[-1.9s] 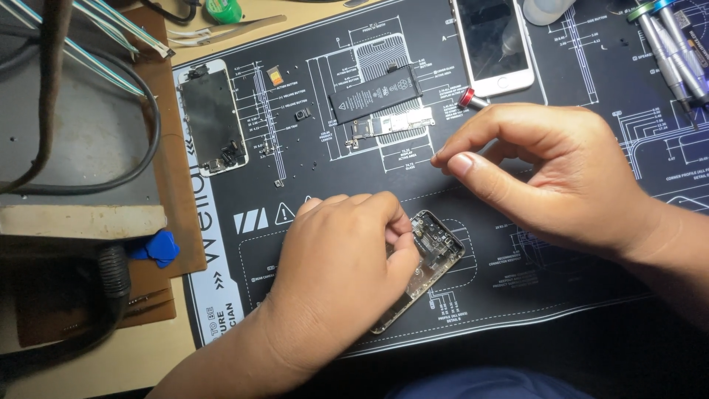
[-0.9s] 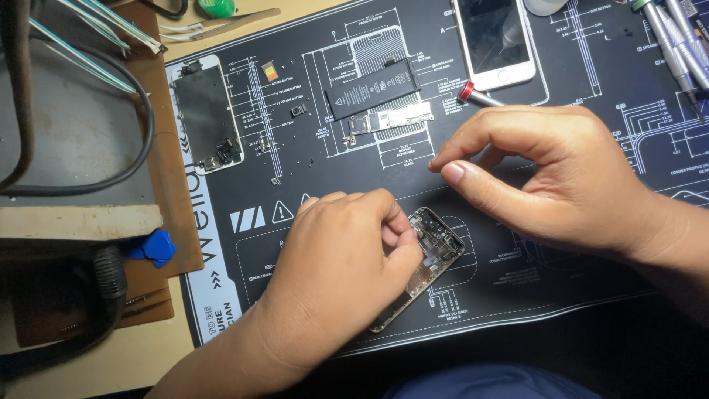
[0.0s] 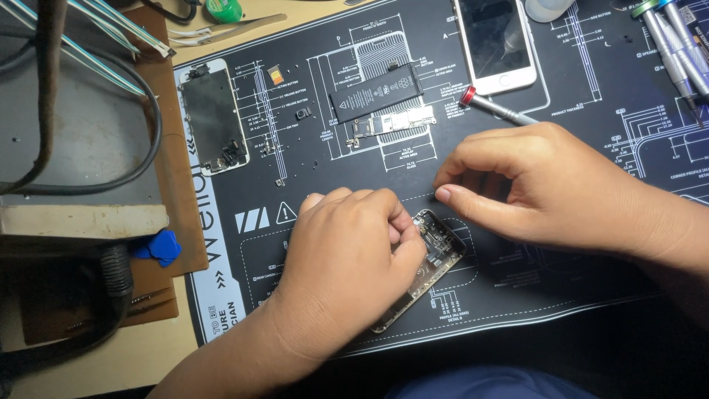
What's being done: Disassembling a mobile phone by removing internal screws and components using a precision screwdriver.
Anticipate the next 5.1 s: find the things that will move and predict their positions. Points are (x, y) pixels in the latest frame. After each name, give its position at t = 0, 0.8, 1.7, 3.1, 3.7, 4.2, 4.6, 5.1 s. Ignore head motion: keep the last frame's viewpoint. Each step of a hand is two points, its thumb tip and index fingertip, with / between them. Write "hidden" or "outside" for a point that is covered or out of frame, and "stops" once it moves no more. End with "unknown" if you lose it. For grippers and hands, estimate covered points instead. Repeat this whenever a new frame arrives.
left hand: (406, 232)/(395, 244) (402, 232)/(391, 246) (403, 227)/(394, 237) (403, 222)/(399, 227) (395, 220)/(393, 237) (401, 215)/(393, 230) (406, 220)/(393, 231) (408, 227)/(400, 230)
right hand: (446, 196)/(446, 196) (457, 180)/(466, 188) (459, 210)/(471, 218) (461, 245)/(484, 247) (459, 244)/(485, 248) (459, 241)/(489, 247) (459, 236)/(484, 246) (444, 226)/(482, 233)

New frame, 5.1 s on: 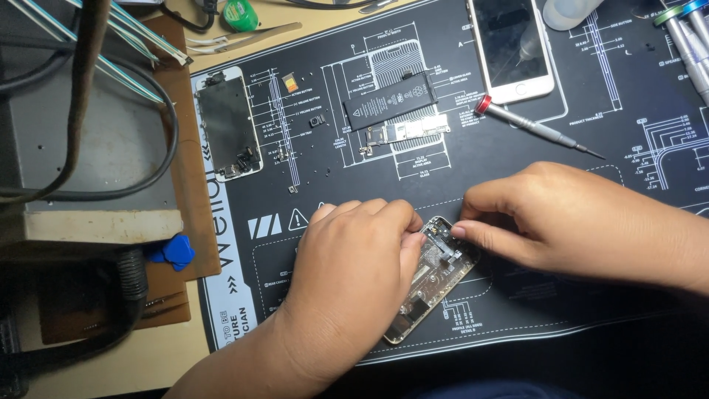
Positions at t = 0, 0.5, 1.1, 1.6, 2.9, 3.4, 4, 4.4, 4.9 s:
opened phone chassis: (424, 278) (423, 278) (418, 274) (419, 275) (429, 262) (434, 269) (437, 271) (436, 269) (426, 286)
red-capped precision screwdriver: (538, 130) (538, 130) (538, 130) (538, 130) (522, 130) (571, 95) (538, 98) (533, 114) (561, 125)
left hand: (420, 236)/(412, 239) (410, 229)/(411, 233) (410, 226)/(418, 223) (415, 224)/(416, 228) (409, 240)/(418, 240) (420, 242)/(423, 245) (421, 250)/(422, 241) (416, 254)/(414, 233) (381, 254)/(389, 231)
right hand: (457, 236)/(496, 244) (441, 233)/(431, 217) (434, 221)/(443, 219) (433, 222)/(441, 222) (527, 140)/(547, 128) (571, 104)/(574, 77) (521, 112)/(564, 23) (500, 142)/(557, 62) (512, 155)/(529, 95)

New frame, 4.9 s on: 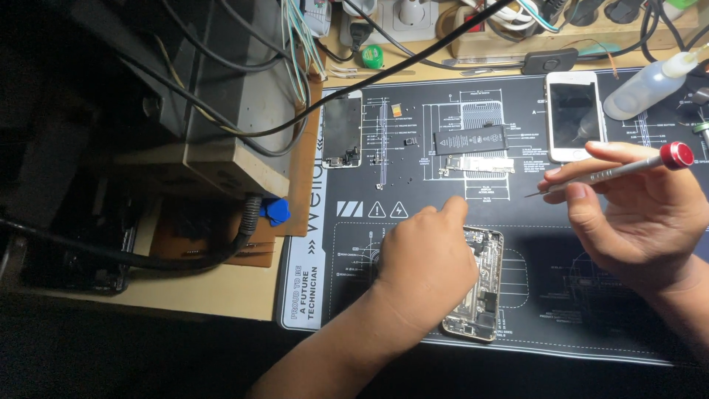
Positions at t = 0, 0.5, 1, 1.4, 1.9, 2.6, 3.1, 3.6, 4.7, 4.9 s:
opened phone chassis: (474, 284) (475, 283) (478, 276) (475, 273) (476, 271) (481, 248) (477, 243) stops
red-capped precision screwdriver: (609, 174) (600, 196) (545, 307) (489, 301) (486, 299) (489, 285) (492, 277) (494, 276) (603, 150) (486, 134)
left hand: (442, 250)/(452, 235) (442, 250)/(449, 235) (435, 244)/(440, 232) (438, 245)/(442, 233) (436, 244)/(439, 233) (437, 245)/(432, 232) (435, 250)/(422, 253) (441, 252)/(433, 252) (433, 259)/(425, 263) (424, 273)/(442, 254)
right hand: (569, 190)/(589, 150) (566, 200)/(574, 188) (530, 308)/(506, 271) (462, 334)/(460, 251) (460, 335)/(461, 258) (481, 303)/(453, 252) (499, 302)/(451, 255) (495, 297)/(449, 254) (588, 160)/(589, 143) (471, 165)/(503, 104)

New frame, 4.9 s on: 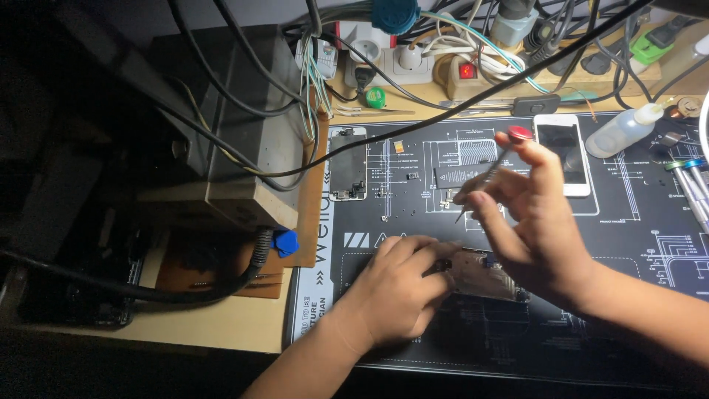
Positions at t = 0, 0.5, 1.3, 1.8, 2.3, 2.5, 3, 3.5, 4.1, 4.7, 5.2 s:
red-capped precision screwdriver: (487, 175) (442, 168) (437, 172) (438, 171) (451, 163) (460, 160) (439, 181) (424, 232) (474, 200) (595, 171) (576, 164)
left hand: (431, 301)/(448, 284) (442, 287)/(439, 287) (452, 281)/(443, 282) (451, 281)/(444, 282) (452, 281)/(445, 283) (453, 281)/(446, 283) (448, 281)/(437, 286) (447, 286)/(436, 287) (444, 288)/(434, 289) (438, 288)/(444, 292) (435, 291)/(449, 294)
right hand: (475, 202)/(503, 150) (433, 185)/(460, 137) (431, 184)/(457, 148) (435, 181)/(463, 142) (445, 167)/(478, 130) (453, 163)/(490, 125) (428, 192)/(433, 184) (410, 235)/(408, 218) (452, 198)/(426, 193) (577, 172)/(589, 164) (559, 177)/(596, 123)

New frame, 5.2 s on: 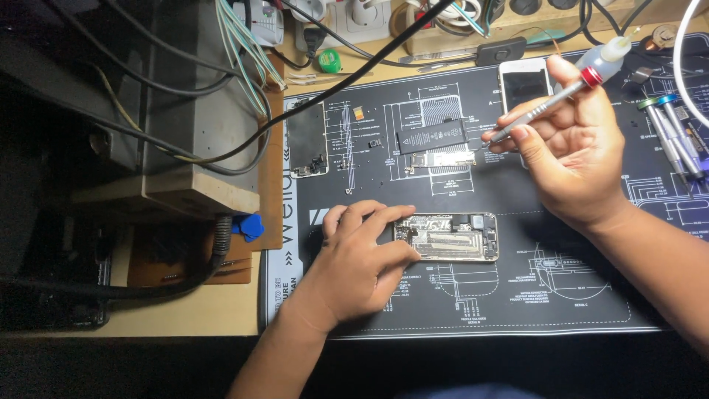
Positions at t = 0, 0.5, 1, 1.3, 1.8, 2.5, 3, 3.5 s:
red-capped precision screwdriver: (534, 113) (522, 123) (523, 122) (523, 124) (514, 135) (510, 139) (436, 135) (451, 134)
right hand: (518, 129)/(553, 64) (509, 140)/(571, 64) (511, 137)/(571, 66) (510, 139)/(570, 75) (501, 152)/(557, 90) (497, 156)/(557, 95) (428, 156)/(481, 59) (442, 144)/(477, 77)

